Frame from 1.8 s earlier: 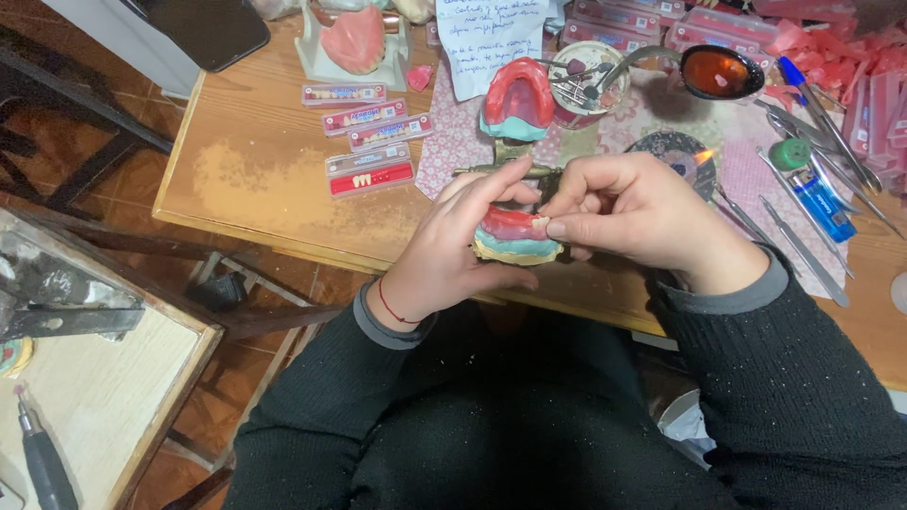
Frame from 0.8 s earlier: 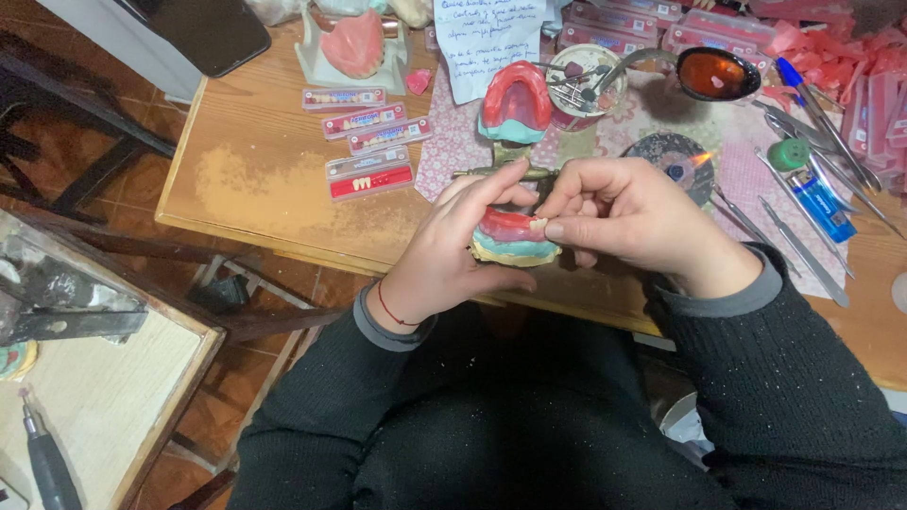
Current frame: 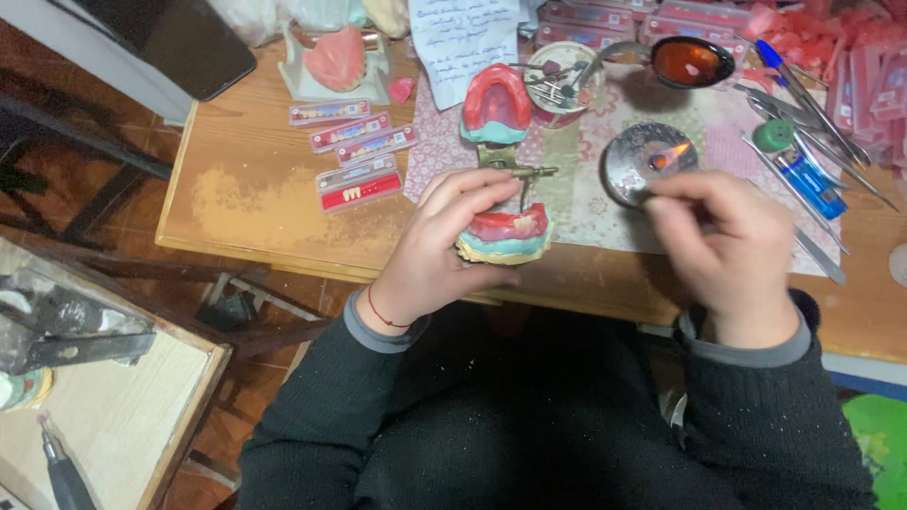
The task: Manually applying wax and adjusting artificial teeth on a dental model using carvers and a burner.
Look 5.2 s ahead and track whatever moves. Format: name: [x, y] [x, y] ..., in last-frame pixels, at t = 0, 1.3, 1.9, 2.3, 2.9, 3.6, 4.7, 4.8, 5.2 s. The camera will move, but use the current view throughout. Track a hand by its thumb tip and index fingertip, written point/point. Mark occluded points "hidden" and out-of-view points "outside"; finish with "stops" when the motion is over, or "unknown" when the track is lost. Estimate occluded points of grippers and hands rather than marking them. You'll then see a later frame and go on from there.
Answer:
hinged articulator with wax dental models: [503, 224] [553, 232] [545, 226] [543, 226] [544, 226] [544, 227] [534, 234] stops
metal wax carver: hidden [805, 210] [783, 198] [780, 193] [778, 195] [774, 199] [644, 286] [639, 287] [628, 290]
left hand: [515, 280]/[515, 187] [554, 285]/[587, 202] [560, 275]/[574, 184] [559, 275]/[573, 185] [558, 275]/[572, 186] [556, 276]/[571, 186] [547, 279]/[560, 191] stops
right hand: [659, 199]/[667, 193] [804, 193]/[768, 187] [797, 186]/[757, 186] [795, 190]/[756, 184] [792, 191]/[750, 170] [782, 189]/[753, 182] [597, 260]/[629, 260] [593, 266]/[623, 266] [587, 268]/[613, 275]

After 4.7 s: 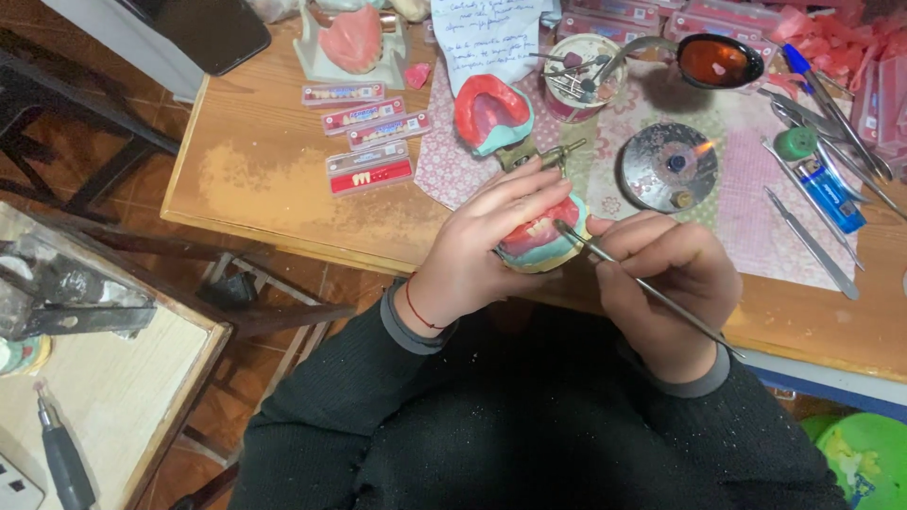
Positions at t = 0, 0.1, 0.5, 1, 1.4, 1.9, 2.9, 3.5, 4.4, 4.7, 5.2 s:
metal wax carver: [648, 289] [644, 290] [633, 292] [636, 292] [642, 290] [637, 292] [633, 297] [831, 103] [649, 256] stops
right hand: [600, 260]/[634, 261] [596, 265]/[627, 268] [590, 268]/[616, 276] [591, 272]/[623, 277] [596, 265]/[629, 275] [593, 265]/[620, 276] [607, 277]/[635, 283] [833, 84]/[802, 84] [652, 255]/[631, 246] [645, 262]/[621, 255] [651, 258]/[631, 250]

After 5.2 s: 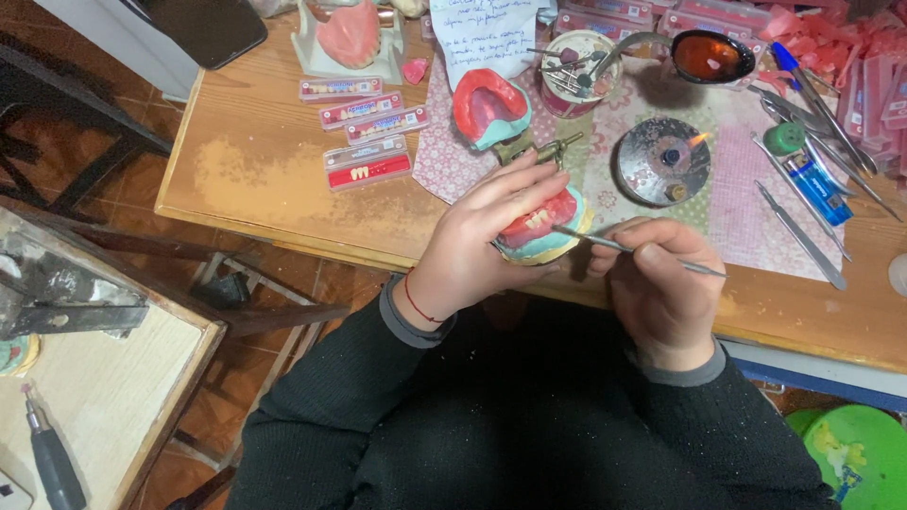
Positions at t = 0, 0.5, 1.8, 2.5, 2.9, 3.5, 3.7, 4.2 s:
metal wax carver: [638, 251] [644, 251] [771, 194] [771, 193] [771, 196] [760, 219] [677, 272] [602, 299]
right hand: [646, 252]/[626, 245] [644, 257]/[624, 252] [772, 181]/[751, 167] [791, 187]/[753, 174] [785, 188]/[752, 179] [756, 204]/[737, 190] [666, 238]/[688, 241] [572, 278]/[596, 284]

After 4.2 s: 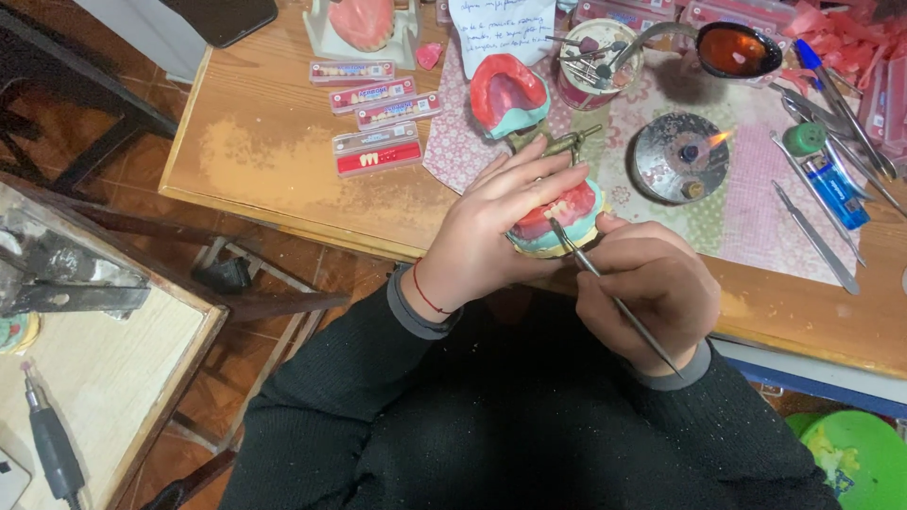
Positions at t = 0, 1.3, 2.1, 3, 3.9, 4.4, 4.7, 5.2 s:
metal wax carver: [614, 296] [780, 195] [648, 258] [656, 231] [651, 230] [663, 237] [737, 216] [889, 120]
left hand: [564, 259]/[583, 171] [563, 265]/[587, 171] [563, 261]/[584, 171] [565, 260]/[585, 171] [566, 265]/[587, 174] [564, 261]/[587, 172] [558, 258]/[592, 173] [544, 262]/[594, 189]
right hand: [584, 274]/[609, 281] [813, 189]/[760, 207] [662, 256]/[638, 253] [677, 232]/[654, 228] [675, 226]/[650, 215] [681, 242]/[658, 233] [748, 209]/[719, 196] [867, 118]/[850, 105]

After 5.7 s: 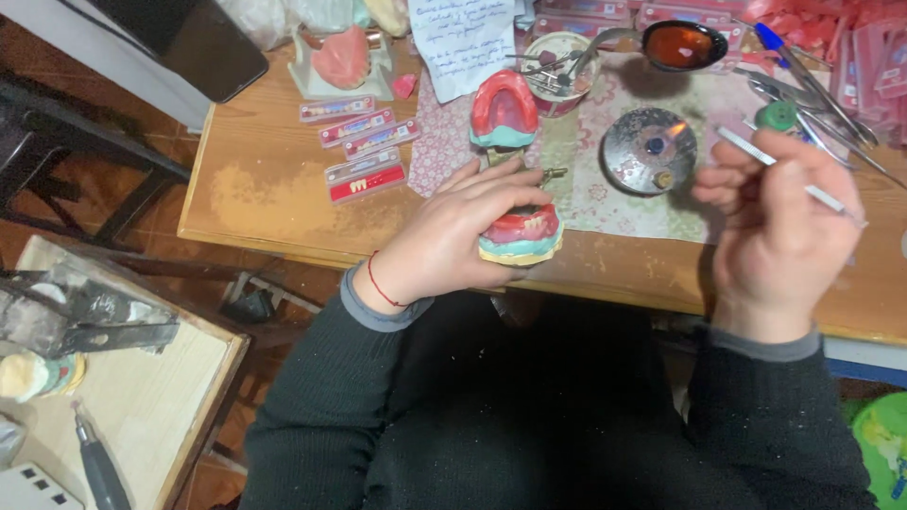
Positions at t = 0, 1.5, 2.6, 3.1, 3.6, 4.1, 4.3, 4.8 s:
metal wax carver: [784, 173] [744, 203] stops
left hand: [511, 272]/[544, 198] [524, 268]/[533, 211] [531, 270]/[536, 210] [531, 270]/[534, 211] [530, 272]/[536, 213] [534, 269]/[537, 207] [511, 247]/[495, 161] [522, 139]/[489, 99]
right hand: [789, 161]/[765, 148] [649, 227]/[664, 213] [542, 267]/[591, 227] [542, 267]/[588, 236] [541, 270]/[589, 241] [549, 270]/[599, 207] [582, 268]/[631, 205] [549, 281]/[594, 194]

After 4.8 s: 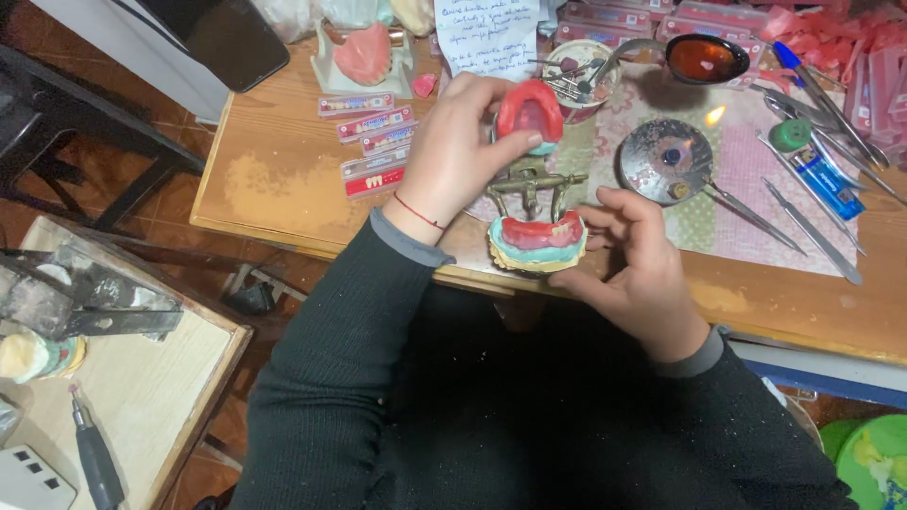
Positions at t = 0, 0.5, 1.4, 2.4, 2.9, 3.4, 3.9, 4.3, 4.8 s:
hinged articulator with wax dental models: [534, 220] [539, 209] [548, 221] [550, 221] [549, 221] [543, 219] [547, 202] [531, 207] [531, 207]
left hand: [536, 139]/[505, 99] [527, 175]/[553, 120] [530, 233]/[560, 191] [532, 234]/[561, 193] [530, 236]/[558, 190] [527, 226]/[557, 181] [531, 201]/[544, 131] [467, 439]/[523, 416] [445, 328]/[456, 307]
right hand: [555, 281]/[603, 197] [557, 276]/[613, 171] [554, 288]/[586, 199] [555, 288]/[587, 199] [555, 287]/[586, 200] [552, 284]/[588, 195] [564, 281]/[622, 179] [610, 452]/[546, 424] [759, 237]/[772, 237]

